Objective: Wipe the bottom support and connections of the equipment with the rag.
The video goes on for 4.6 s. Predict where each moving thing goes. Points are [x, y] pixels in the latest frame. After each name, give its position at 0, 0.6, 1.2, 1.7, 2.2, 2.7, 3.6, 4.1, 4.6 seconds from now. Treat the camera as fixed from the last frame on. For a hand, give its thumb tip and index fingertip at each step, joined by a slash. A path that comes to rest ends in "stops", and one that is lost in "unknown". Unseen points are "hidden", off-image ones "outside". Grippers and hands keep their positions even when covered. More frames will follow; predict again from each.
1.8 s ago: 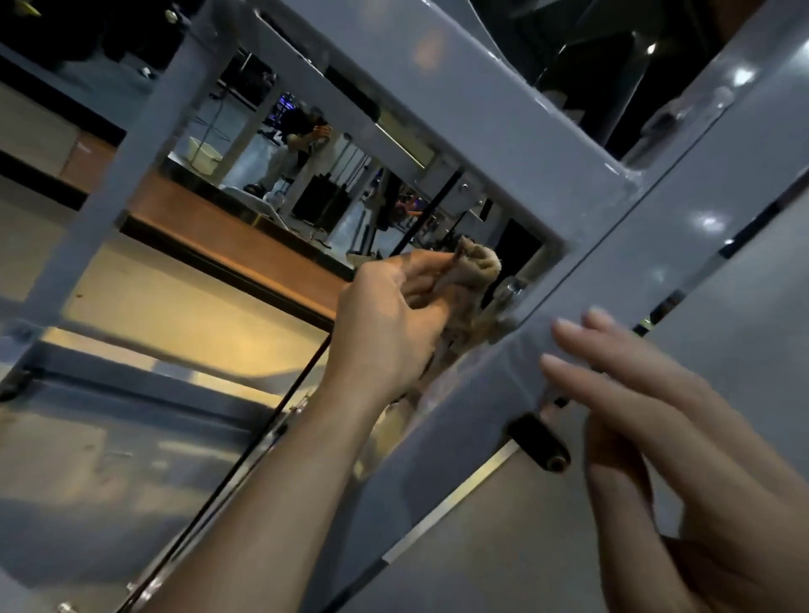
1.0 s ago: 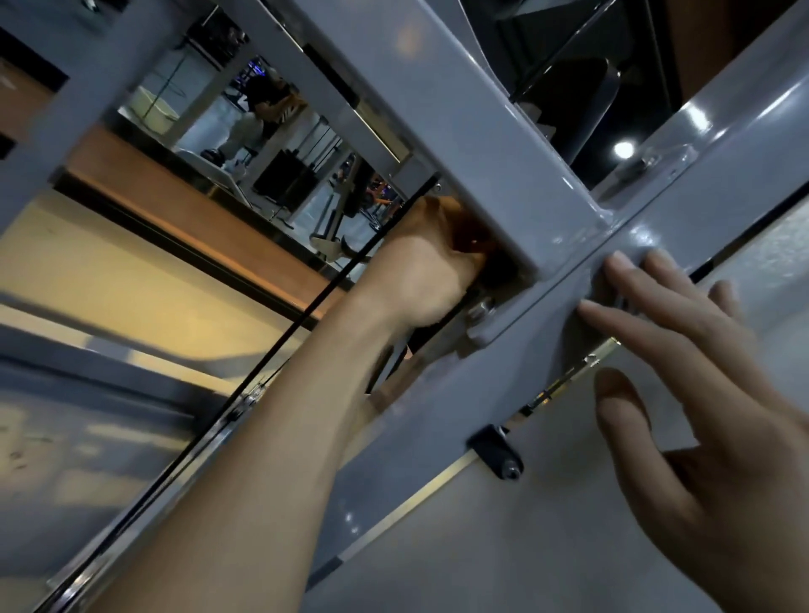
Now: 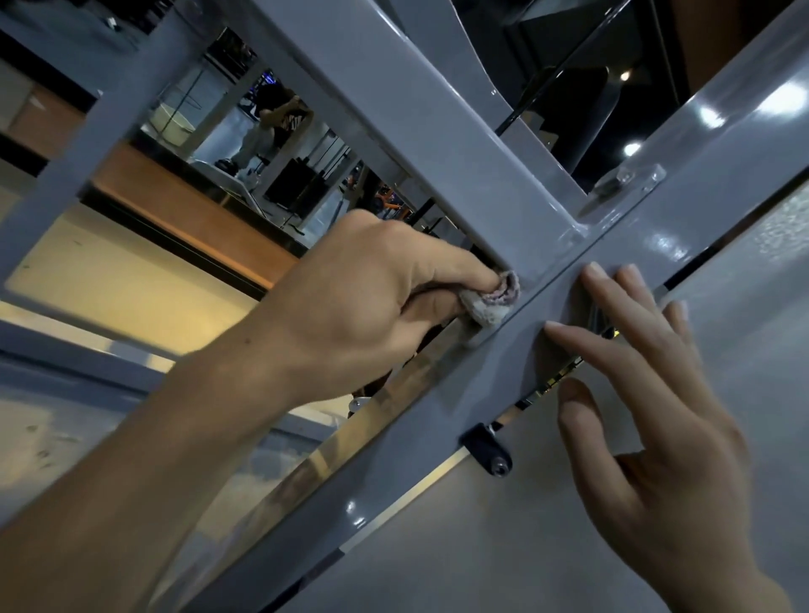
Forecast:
small pale rag with purple pattern: [492, 301] [428, 311] [433, 331] [438, 355] [431, 369] [416, 371] [417, 387] [438, 314] [420, 341]
left hand: [460, 298]/[500, 270] [423, 319]/[433, 296] unknown
right hand: [575, 385]/[544, 335] [547, 389]/[529, 320] unknown

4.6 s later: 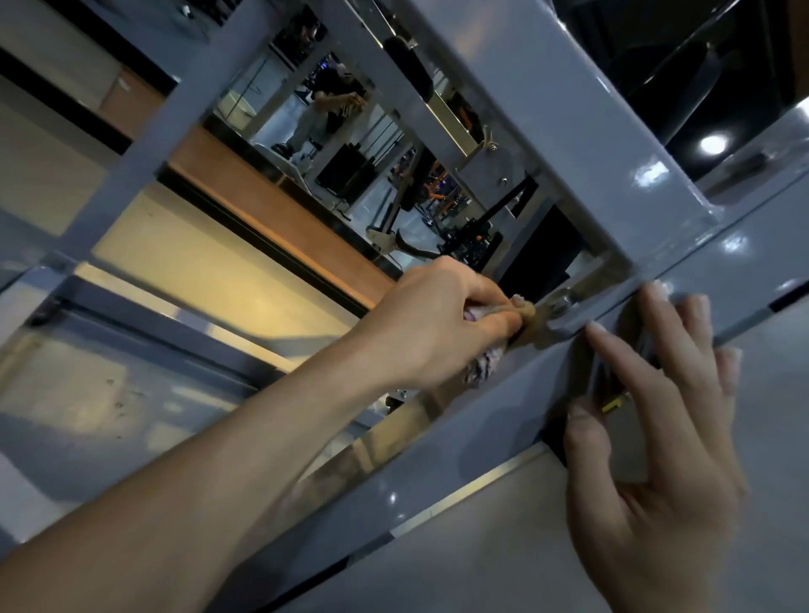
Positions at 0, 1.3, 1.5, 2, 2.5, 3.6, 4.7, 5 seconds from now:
small pale rag with purple pattern: [496, 326] [496, 395] [400, 425] [406, 377] [408, 339] [456, 359] [367, 430] [427, 410]
left hand: [516, 313]/[510, 314] [524, 339]/[501, 369] [434, 396]/[412, 417] [432, 391]/[419, 379] [418, 351]/[410, 342] [471, 354]/[463, 359] [375, 427]/[355, 454] [437, 401]/[426, 421]
right hand: [582, 411]/[587, 330] [541, 415]/[599, 327] [536, 415]/[600, 325] [536, 426]/[613, 324] [526, 417]/[597, 327] [520, 423]/[589, 327] stops

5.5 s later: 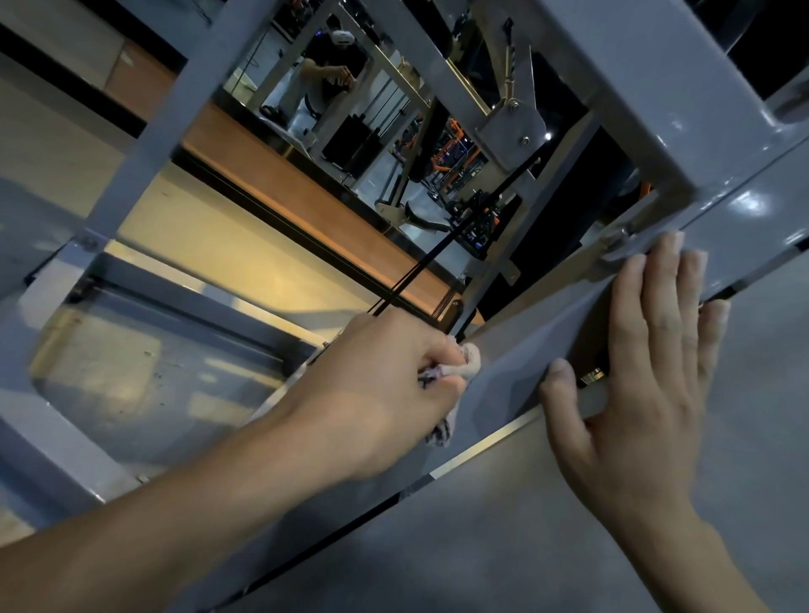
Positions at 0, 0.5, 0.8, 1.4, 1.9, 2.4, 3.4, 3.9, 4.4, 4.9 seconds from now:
small pale rag with purple pattern: [453, 377] [474, 360] [463, 380] [613, 299] [544, 336] [378, 441] [385, 426] [382, 408] [339, 431] [333, 437]
left hand: [459, 373]/[474, 369] [476, 344]/[490, 354] [454, 412]/[475, 354] [623, 300]/[610, 274] [547, 344]/[545, 312] [387, 476]/[386, 421] [360, 459]/[379, 414] [360, 424]/[385, 388] [323, 440]/[345, 422] [318, 444]/[340, 428]
right hand: [567, 354]/[645, 258] [564, 355]/[643, 260] [565, 354]/[635, 262] [608, 381]/[672, 291] [557, 404]/[599, 313] [405, 442]/[431, 356] [415, 457]/[437, 369] [410, 450]/[433, 364] [395, 453]/[420, 365] [388, 452]/[409, 365]

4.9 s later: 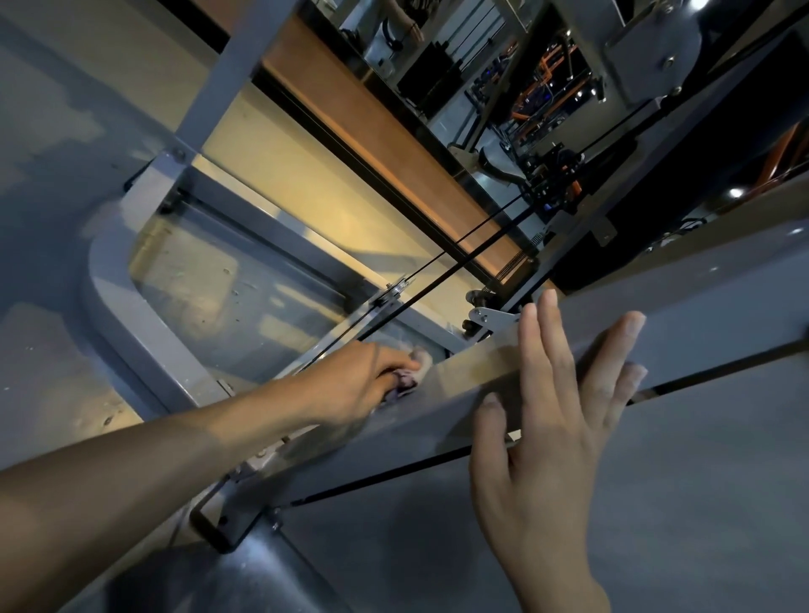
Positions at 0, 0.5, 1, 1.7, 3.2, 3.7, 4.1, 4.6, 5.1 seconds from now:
small pale rag with purple pattern: [411, 373] [376, 391] [363, 399] [377, 407] [382, 413] [361, 416] [395, 391] [402, 381] [374, 392]
left hand: [397, 377]/[418, 365] [370, 391]/[385, 383] [356, 400]/[373, 390] [369, 411]/[378, 412] [357, 441]/[381, 400] [335, 441]/[358, 408] [368, 404]/[396, 379] [378, 388]/[402, 371] [359, 395]/[383, 386]
right hand: [493, 396]/[534, 303] [488, 395]/[531, 303] [489, 393]/[534, 305] [490, 393]/[532, 307] [421, 421]/[405, 342] [384, 471]/[366, 480] [364, 490]/[319, 466] [360, 478]/[320, 437] [362, 483]/[322, 443]

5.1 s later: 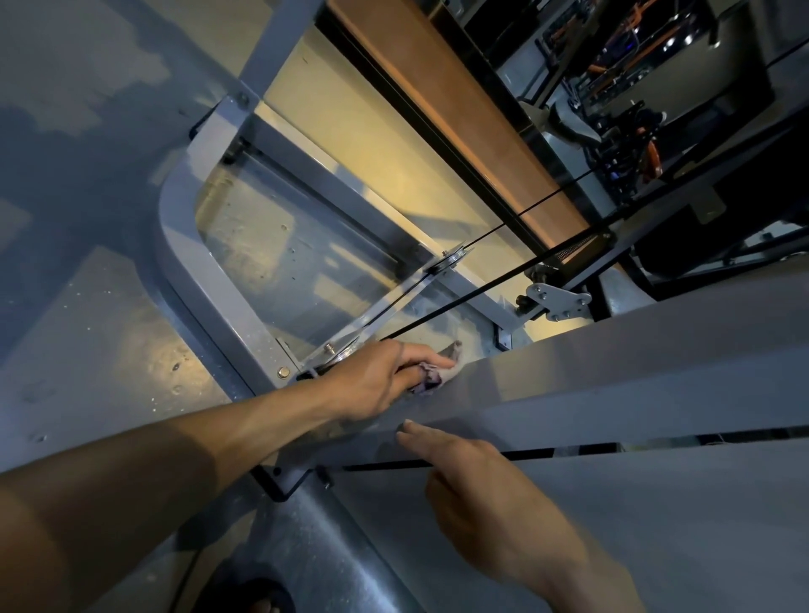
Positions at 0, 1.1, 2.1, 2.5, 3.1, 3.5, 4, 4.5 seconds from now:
small pale rag with purple pattern: [439, 369] [419, 400] [363, 423] [358, 428] [318, 426] [299, 448] [263, 458] [277, 448]
left hand: [422, 371]/[449, 364] [397, 402]/[429, 386] [351, 444]/[364, 406] [344, 439]/[362, 401] [296, 432]/[323, 413] [306, 471]/[311, 432] [251, 460]/[265, 454] [266, 447]/[281, 437]
right hand: [431, 470]/[389, 421] [431, 481]/[382, 426] [408, 476]/[347, 434] [376, 496]/[317, 453] [330, 492]/[307, 486] [309, 510]/[275, 497] [278, 521]/[256, 496] [262, 521]/[243, 508]

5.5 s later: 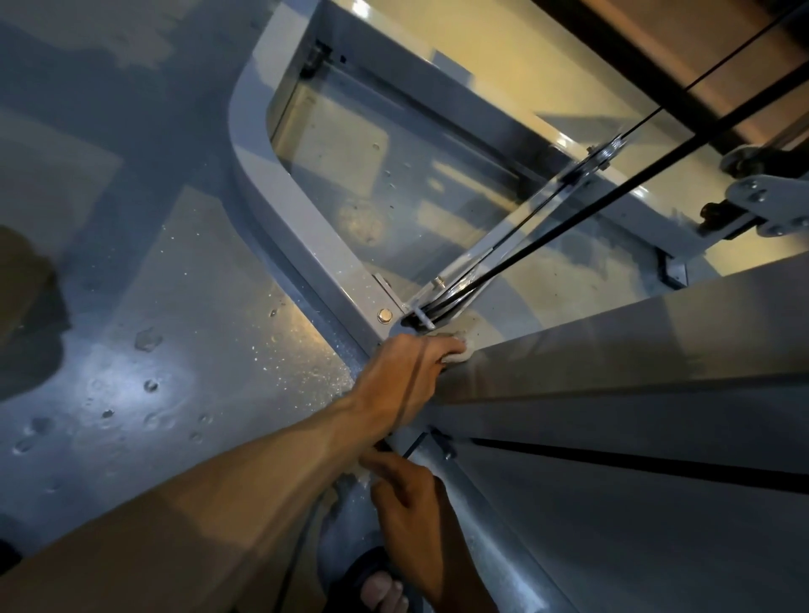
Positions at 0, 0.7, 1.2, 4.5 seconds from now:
small pale rag with purple pattern: [454, 353] [445, 355] [436, 357] [409, 285]
left hand: [447, 358]/[463, 339] [437, 368]/[459, 347] [422, 359]/[444, 342] [398, 282]/[418, 267]
right hand: [383, 481]/[355, 456] [387, 481]/[365, 452] [388, 473]/[365, 445] [339, 456]/[322, 441]

